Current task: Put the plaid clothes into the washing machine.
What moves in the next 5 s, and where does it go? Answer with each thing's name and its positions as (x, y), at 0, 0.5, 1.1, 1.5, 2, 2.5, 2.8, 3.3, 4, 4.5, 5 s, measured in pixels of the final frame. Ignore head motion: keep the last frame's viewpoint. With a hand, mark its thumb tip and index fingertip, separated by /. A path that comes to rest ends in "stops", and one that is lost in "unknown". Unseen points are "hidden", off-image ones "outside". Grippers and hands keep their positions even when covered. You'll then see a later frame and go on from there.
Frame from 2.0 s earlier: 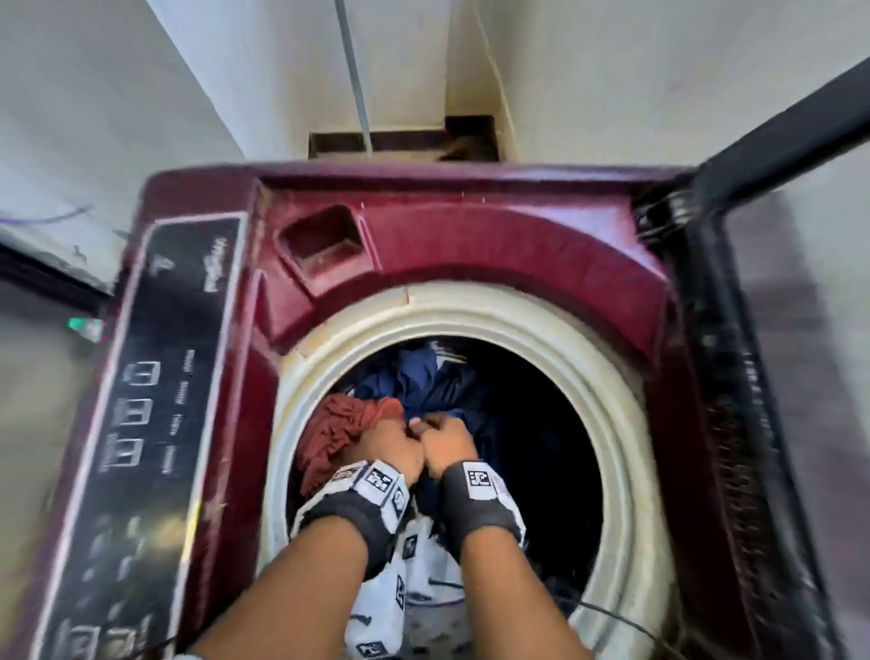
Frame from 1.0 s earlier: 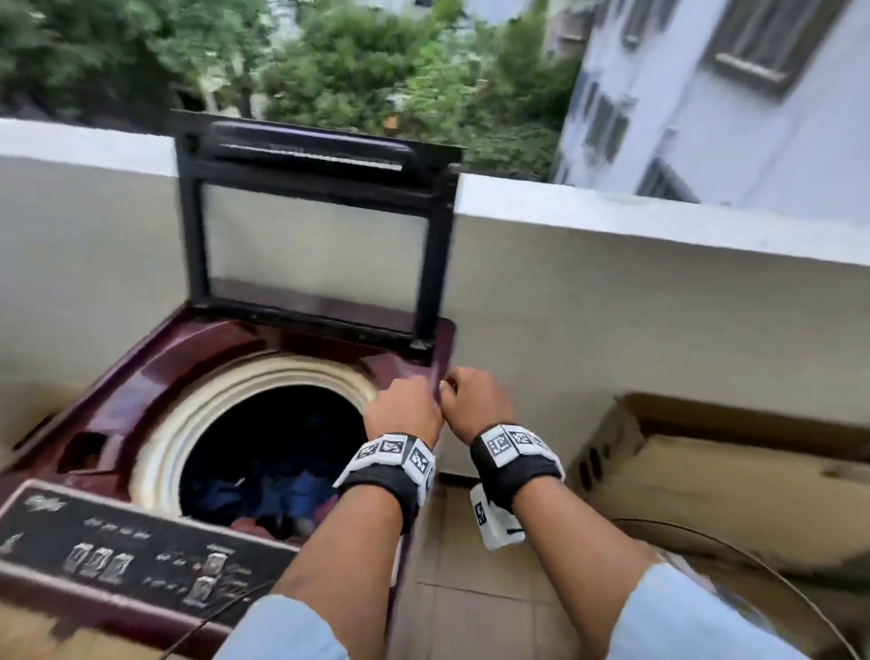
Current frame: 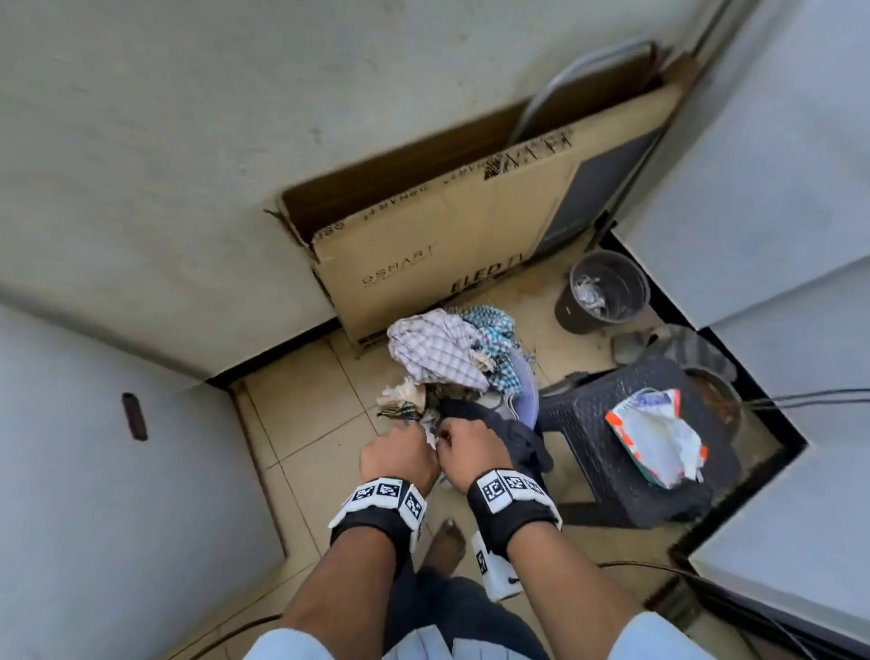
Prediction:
white plaid shirt: (435, 347) (435, 347) (436, 338) (452, 340) (452, 353) (452, 358) (469, 371) (462, 383) (468, 369) (470, 370) (411, 375)
left hand: (430, 442)/(417, 441) (456, 383)/(450, 383) (424, 367)/(424, 350) (444, 370)/(449, 365) (453, 409)/(464, 396) (429, 431)/(448, 410) (438, 412)/(451, 419) (443, 443)/(465, 414) (458, 415)/(443, 364) (474, 387)/(467, 378) (409, 357)/(401, 372)
right hand: (440, 438)/(441, 444) (461, 388)/(462, 394) (458, 384)/(472, 360) (480, 380)/(476, 380) (507, 400)/(499, 382) (479, 361)/(476, 356) (473, 404)/(464, 391) (496, 397)/(484, 361) (444, 398)/(444, 386) (502, 366)/(498, 352) (466, 390)/(455, 396)

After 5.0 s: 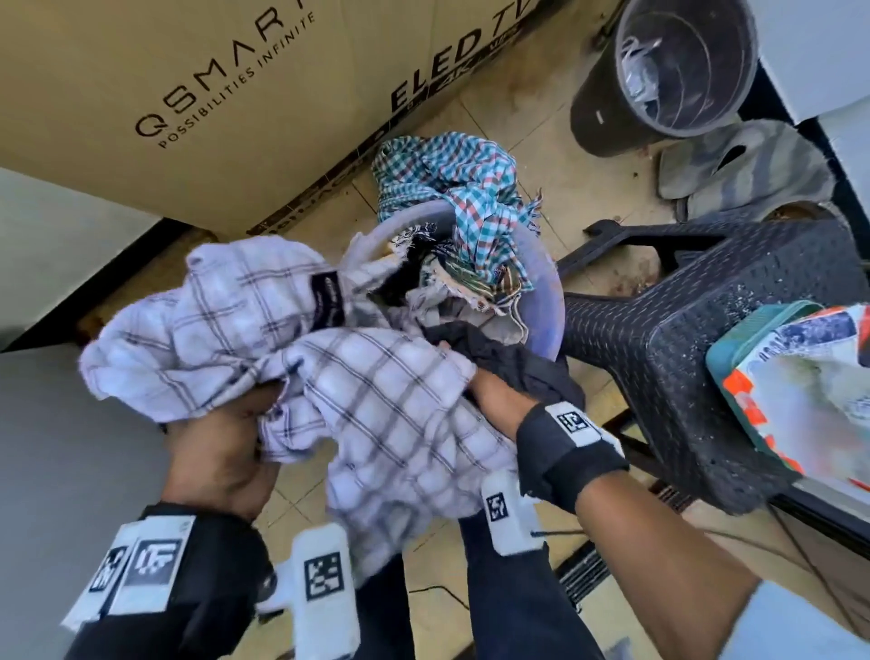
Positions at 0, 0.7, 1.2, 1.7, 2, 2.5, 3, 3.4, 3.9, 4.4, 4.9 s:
white plaid shirt: (319, 361) (389, 384) (364, 400) (373, 350) (393, 353) (418, 342) (404, 326) (410, 330) (379, 320) (375, 331) (341, 318)
teal and red checked shirt: (459, 186) (459, 186) (459, 186) (459, 186) (459, 186) (460, 166) (438, 167) (496, 170) (511, 255) (480, 327) (495, 289)
left hand: (293, 351)/(300, 348) (423, 425)/(373, 336) (360, 414)/(342, 366) (384, 373)/(326, 318) (451, 401)/(352, 312) (418, 355)/(360, 304) (400, 331)/(347, 292) (402, 319)/(337, 288) (443, 360)/(425, 322) (430, 404)/(417, 330) (400, 349)/(346, 299)
right hand: (443, 358)/(425, 364) (412, 419)/(385, 412) (405, 419)/(393, 345) (438, 359)/(413, 342) (421, 361)/(405, 367) (477, 268)/(474, 235) (489, 206)/(477, 192) (519, 221)/(529, 209) (430, 436)/(400, 409) (529, 303)/(459, 239) (561, 307)/(549, 259)

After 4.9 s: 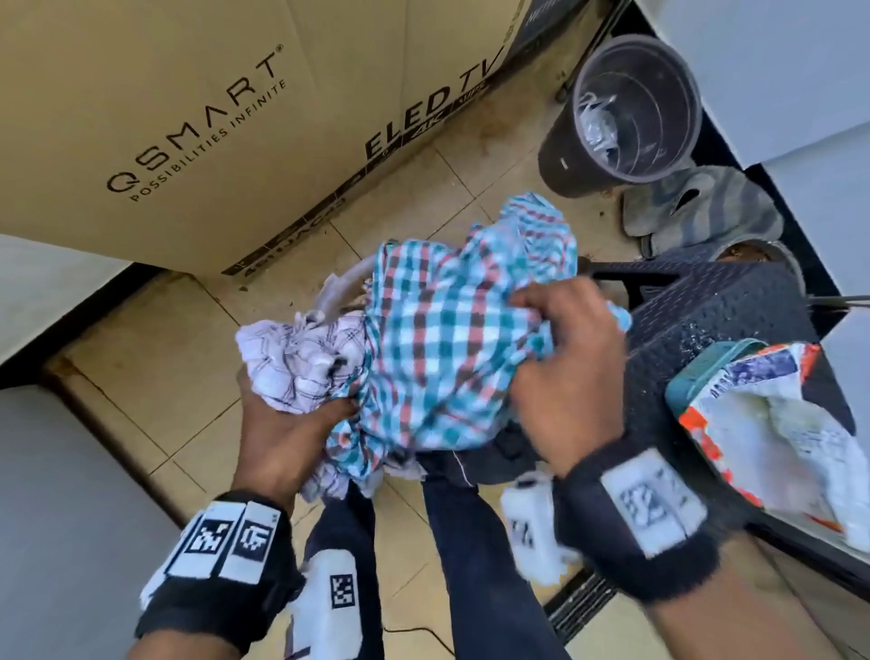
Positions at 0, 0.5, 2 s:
white plaid shirt: (306, 365) (342, 408) (325, 388)
teal and red checked shirt: (449, 340) (451, 425) (443, 391)
left hand: (363, 396)/(312, 344) (394, 450)/(329, 355) (354, 431)/(319, 393)
right hand: (516, 353)/(501, 309) (454, 482)/(434, 412) (502, 379)/(474, 350)

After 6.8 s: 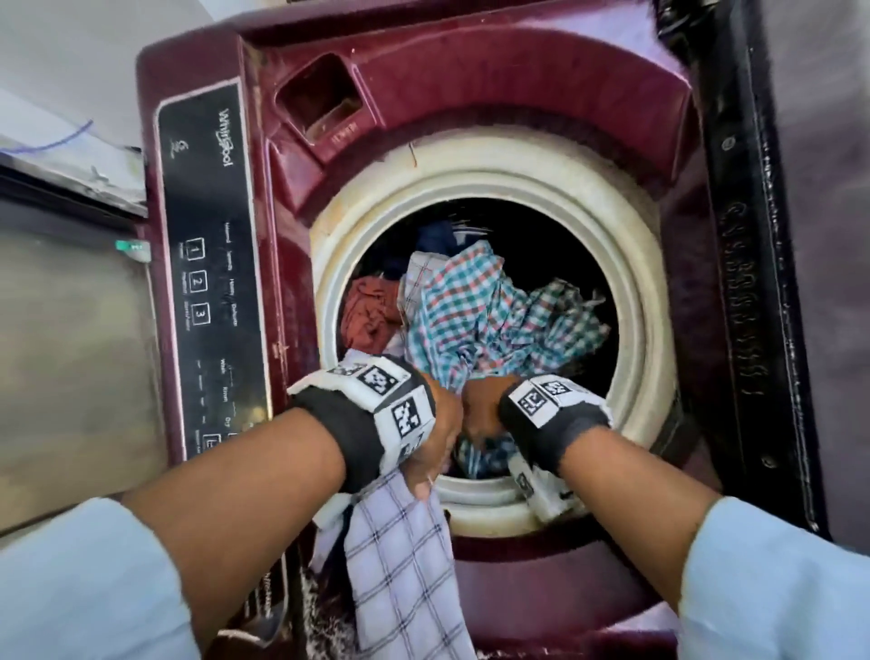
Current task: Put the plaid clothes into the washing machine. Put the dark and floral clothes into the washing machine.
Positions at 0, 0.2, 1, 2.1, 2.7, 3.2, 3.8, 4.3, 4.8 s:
white plaid shirt: (401, 544) (453, 535) (452, 313) (465, 263) (465, 263) hidden hidden hidden hidden
teal and red checked shirt: (489, 327) (500, 327) (478, 429) (478, 429) (478, 429) hidden hidden hidden hidden
left hand: (434, 462)/(440, 443) (434, 369)/(439, 367) (483, 395)/(479, 318) (466, 395)/(499, 349) outside outside outside outside outside
right hand: (481, 436)/(489, 437) (475, 392)/(482, 399) (527, 293)/(534, 261) (471, 392)/(492, 346) outside outside outside outside outside

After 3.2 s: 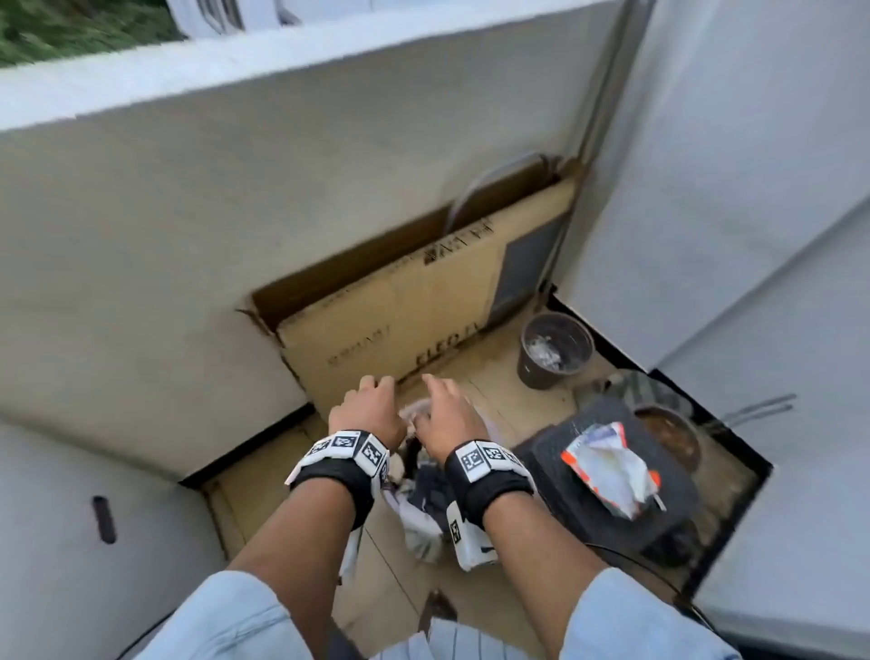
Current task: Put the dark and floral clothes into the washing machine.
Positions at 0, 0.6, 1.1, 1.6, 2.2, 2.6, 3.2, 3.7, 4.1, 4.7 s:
dark grey drawstring garment: (430, 487) (430, 487) (430, 487) (456, 492) (459, 454) (420, 461) (407, 459) (390, 469) (389, 459) (406, 458)
green patterned fringed cloth: (400, 463) (400, 463) (400, 463) (400, 463) (400, 463) (400, 463) (400, 463) (400, 463) (427, 433) (438, 409)
left hand: (397, 412)/(391, 389) (432, 457)/(433, 442) (432, 483)/(432, 473) (442, 510)/(439, 509) (449, 467)/(449, 464) (414, 477)/(422, 483) (410, 468)/(405, 464) (384, 470)/(370, 458) (384, 456)/(372, 456) (402, 458)/(403, 455)
right hand: (418, 411)/(424, 374) (453, 460)/(463, 436) (452, 503)/(468, 478) (462, 502)/(470, 493) (436, 475)/(431, 455) (436, 476)/(438, 437) (395, 499)/(384, 480) (446, 466)/(445, 461) (445, 439)/(448, 440) (450, 414)/(444, 411)

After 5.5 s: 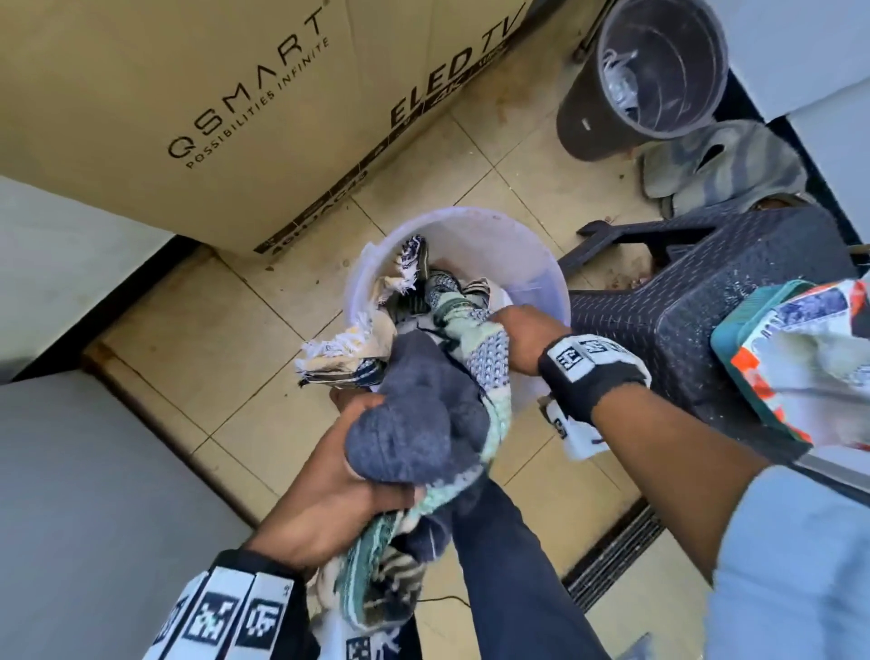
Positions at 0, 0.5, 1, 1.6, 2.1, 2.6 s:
dark grey drawstring garment: (419, 415) (370, 375) (388, 406) (347, 375) (349, 417) (314, 409)
green patterned fringed cloth: (469, 374) (429, 416) (420, 519) (417, 433) (412, 504) (382, 484)
left hand: (419, 503)/(406, 415) (419, 422)/(389, 388) (396, 586)/(426, 469) (390, 446)/(342, 395) (370, 551)/(327, 453) (332, 527)/(290, 458)
right hand: (503, 346)/(486, 334) (422, 537)/(387, 494) (479, 386)/(449, 323) (458, 470)/(464, 393) (506, 428)/(464, 406) (484, 400)/(489, 418)

